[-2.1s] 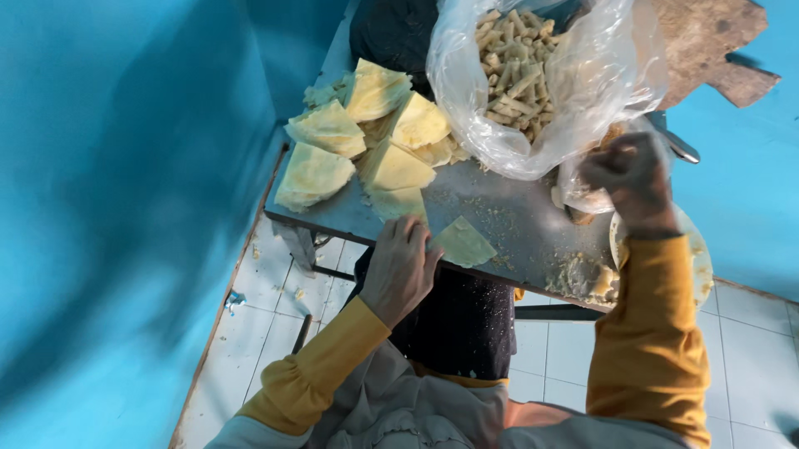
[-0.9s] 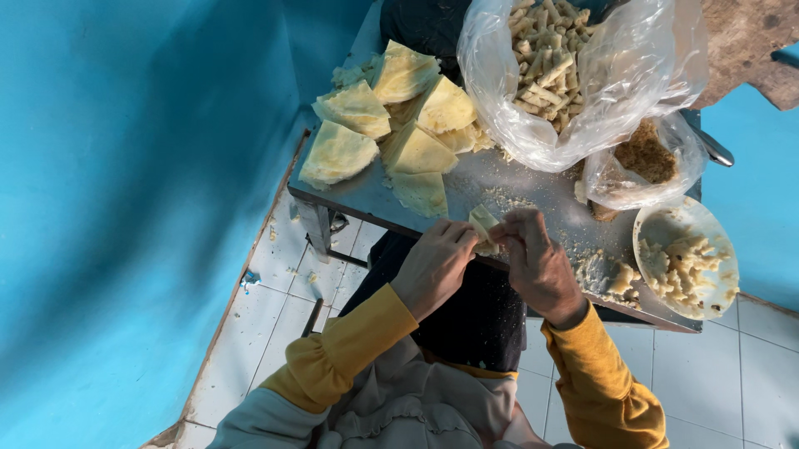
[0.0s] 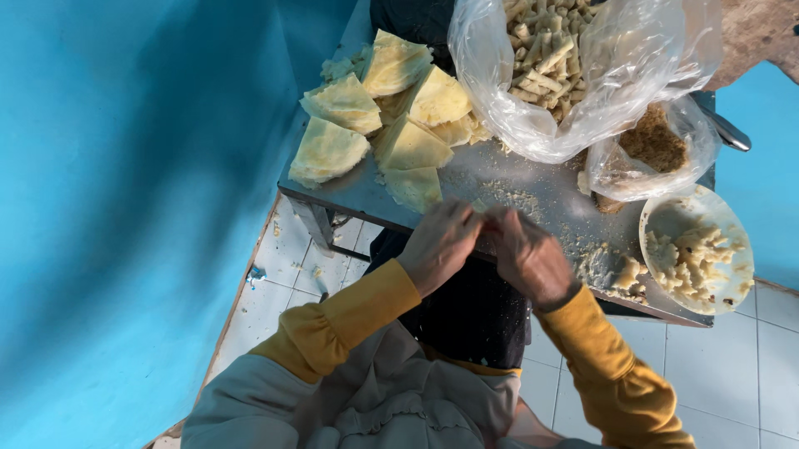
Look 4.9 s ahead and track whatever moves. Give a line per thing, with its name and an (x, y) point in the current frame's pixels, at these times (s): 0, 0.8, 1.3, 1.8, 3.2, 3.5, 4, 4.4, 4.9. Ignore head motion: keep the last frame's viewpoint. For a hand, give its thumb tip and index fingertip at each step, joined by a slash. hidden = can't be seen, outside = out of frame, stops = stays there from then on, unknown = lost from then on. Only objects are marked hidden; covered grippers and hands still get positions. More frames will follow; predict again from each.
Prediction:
thin pale yellow pastry wrapper: (482, 220) (481, 215) (484, 215) (472, 192) (528, 35) stops
thin pale yellow pastry wrapper: (413, 187) (413, 187) (413, 187) (413, 187) (490, 204) (488, 213) (491, 217) (500, 230) (475, 207)
thin pale yellow pastry wrapper: hidden hidden hidden hidden hidden hidden (477, 232) (453, 211) (391, 185)
left hand: (467, 236)/(471, 226) (472, 215)/(469, 207) (470, 235)/(464, 215) (431, 180)/(426, 157) (488, 214)/(475, 195) (483, 213)/(475, 205) (471, 213)/(471, 212) (443, 193)/(444, 190) (453, 238)/(459, 217)
right hand: (495, 221)/(497, 211) (496, 209)/(497, 184) (494, 231)/(491, 197) (485, 196)/(490, 154) (504, 207)/(517, 168) (507, 212)/(512, 178) (505, 222)/(523, 186) (536, 216)/(545, 190) (475, 232)/(482, 194)

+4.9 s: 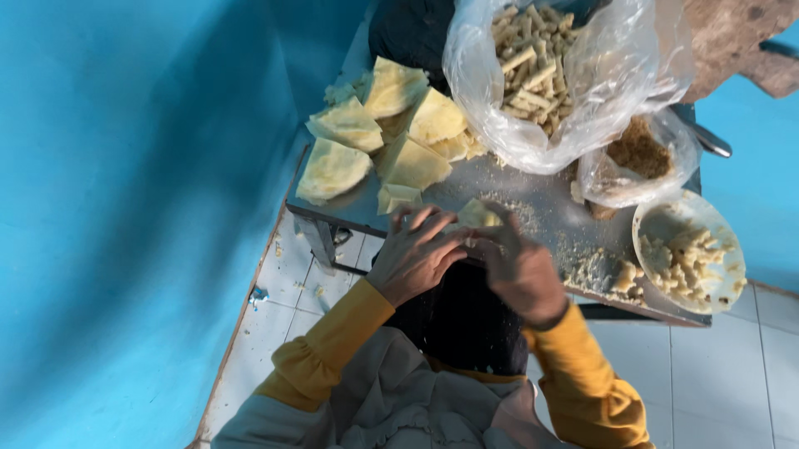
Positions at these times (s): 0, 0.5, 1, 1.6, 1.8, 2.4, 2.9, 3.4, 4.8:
thin pale yellow pastry wrapper: (477, 216) (480, 232) (476, 233) (475, 231) (474, 232) (463, 231) (465, 234) (465, 234) (459, 233)
left hand: (455, 249)/(460, 229) (455, 265)/(464, 249) (445, 262)/(456, 247) (449, 257)/(460, 243) (451, 257)/(456, 243) (447, 259)/(449, 246) (444, 261)/(446, 248) (444, 260)/(444, 243) (454, 259)/(456, 236)
right hand: (476, 242)/(481, 206) (644, 326)/(623, 282) (639, 296)/(612, 281) (630, 309)/(597, 283) (553, 242)/(520, 230) (491, 226)/(469, 195) (649, 173)/(626, 155) (600, 148)/(633, 123) (499, 233)/(494, 204)

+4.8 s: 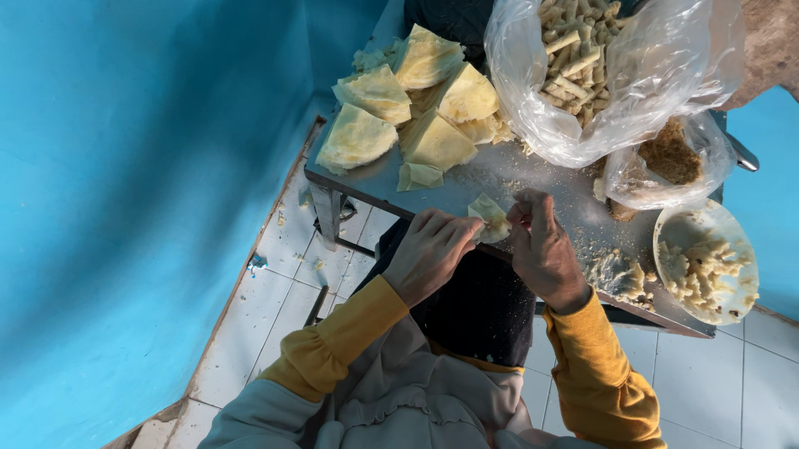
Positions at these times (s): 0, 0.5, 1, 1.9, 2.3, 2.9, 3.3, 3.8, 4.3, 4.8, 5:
thin pale yellow pastry wrapper: (488, 218) (488, 218) (488, 218) (488, 218) (489, 219) (488, 218) (486, 218) (485, 218) (478, 197) (485, 203) (484, 204)
left hand: (472, 245)/(478, 222) (472, 241)/(480, 223) (471, 245)/(487, 224) (479, 243)/(494, 222) (471, 239)/(483, 220) (475, 241)/(489, 218) (474, 242)/(482, 223) (477, 235)/(479, 228) (474, 215)/(478, 209) (476, 215)/(479, 209) (481, 212)/(474, 205)
right hand: (520, 223)/(520, 194) (511, 224)/(516, 194) (513, 224)/(518, 196) (520, 223)/(520, 190) (508, 228)/(518, 192) (503, 222)/(513, 191) (497, 217)/(508, 185) (500, 251)/(524, 204) (482, 220)/(476, 184) (492, 217)/(490, 183) (488, 217)/(490, 158)

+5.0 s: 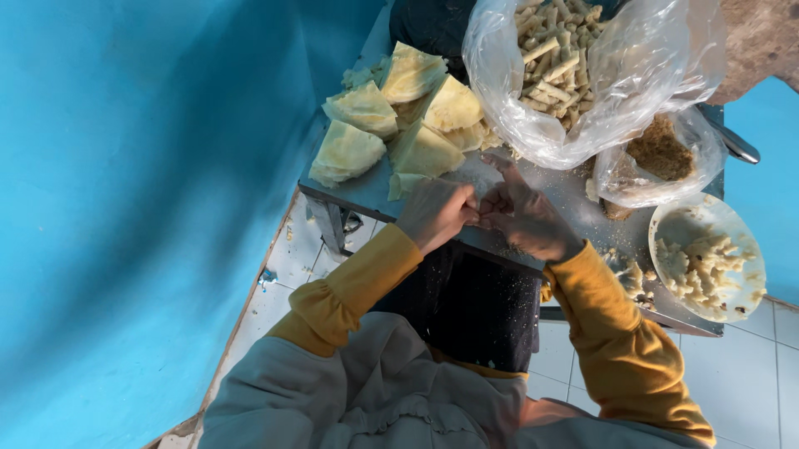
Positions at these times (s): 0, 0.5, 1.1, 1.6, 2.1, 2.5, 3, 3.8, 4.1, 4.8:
thin pale yellow pastry wrapper: (481, 208) (478, 209) (474, 210) (476, 212) (479, 214) (475, 200) (503, 158) (563, 67) stops
thin pale yellow pastry wrapper: (404, 186) (404, 186) (404, 186) (404, 186) (404, 186) (427, 188) (455, 191) (482, 214) (486, 220) (486, 227)
left hand: (477, 216)/(470, 210) (467, 219)/(469, 212) (460, 227)/(463, 217) (461, 224)/(465, 207) (466, 234)/(460, 220) (461, 196)/(450, 160) (448, 174)/(448, 177) (468, 227)/(467, 201) (466, 253)/(469, 235) (462, 254)/(474, 240)
right hand: (484, 221)/(483, 163) (486, 208)/(516, 177) (490, 229)/(490, 197) (492, 212)/(487, 171) (501, 236)/(488, 192) (511, 208)/(495, 159) (590, 100)/(623, 48) (526, 207)/(551, 166) (629, 288)/(621, 259) (638, 318)/(607, 284)

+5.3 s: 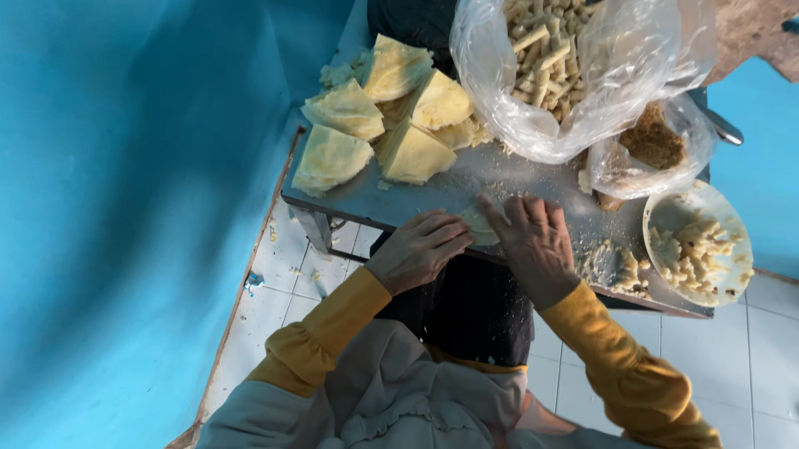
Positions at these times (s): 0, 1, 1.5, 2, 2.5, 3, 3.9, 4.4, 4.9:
thin pale yellow pastry wrapper: (479, 226) (481, 225) (461, 226) (478, 220) (478, 218) (473, 207) (481, 216) (479, 206) (477, 195)
left hand: (459, 253)/(470, 238) (452, 248)/(458, 235) (446, 225)/(440, 221) (462, 223)/(455, 221) (459, 240)/(469, 227) (459, 222)/(467, 210) (460, 226)/(462, 217) (462, 229)/(462, 217) (470, 202)/(465, 170)
right hand: (507, 229)/(482, 195) (633, 138)/(662, 111) (470, 225)/(477, 208) (501, 219)/(503, 205) (503, 225)/(498, 193) (476, 220)/(472, 187) (486, 224)/(488, 199) (487, 215)/(492, 180) (491, 211)/(494, 163)

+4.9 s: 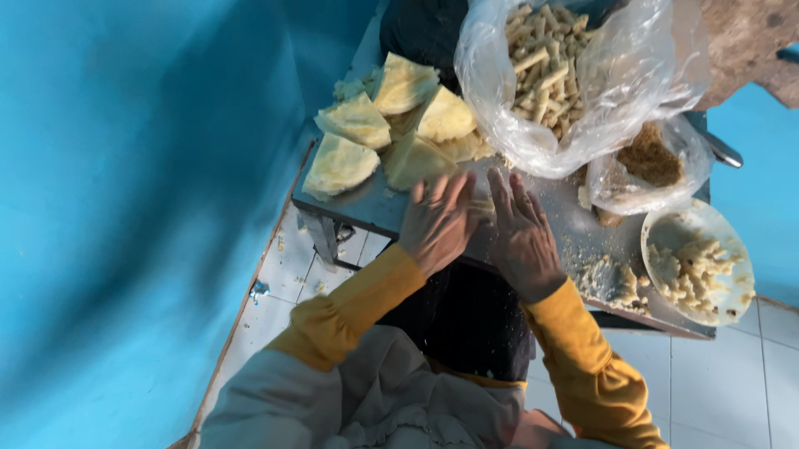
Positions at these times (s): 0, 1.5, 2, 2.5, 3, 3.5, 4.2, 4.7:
stack of triangular yellow wrappers: (418, 162) (480, 191) (592, 204) (436, 224) (426, 209) stops
thin pale yellow pastry wrapper: hidden hidden hidden hidden hidden (485, 177) (508, 231) (506, 235)
left hand: (474, 213)/(470, 183) (430, 191)/(417, 153) (430, 190)/(420, 154) (402, 174)/(403, 151) (409, 181)/(408, 155) (429, 199)/(424, 159) (516, 255)/(510, 210) (491, 239)/(497, 230)
right hand: (494, 222)/(497, 175) (495, 192)/(512, 146) (606, 196)/(642, 158) (452, 206)/(462, 153) (440, 202)/(446, 159) (514, 182)/(521, 142) (522, 236)/(541, 176) (529, 239)/(526, 204)

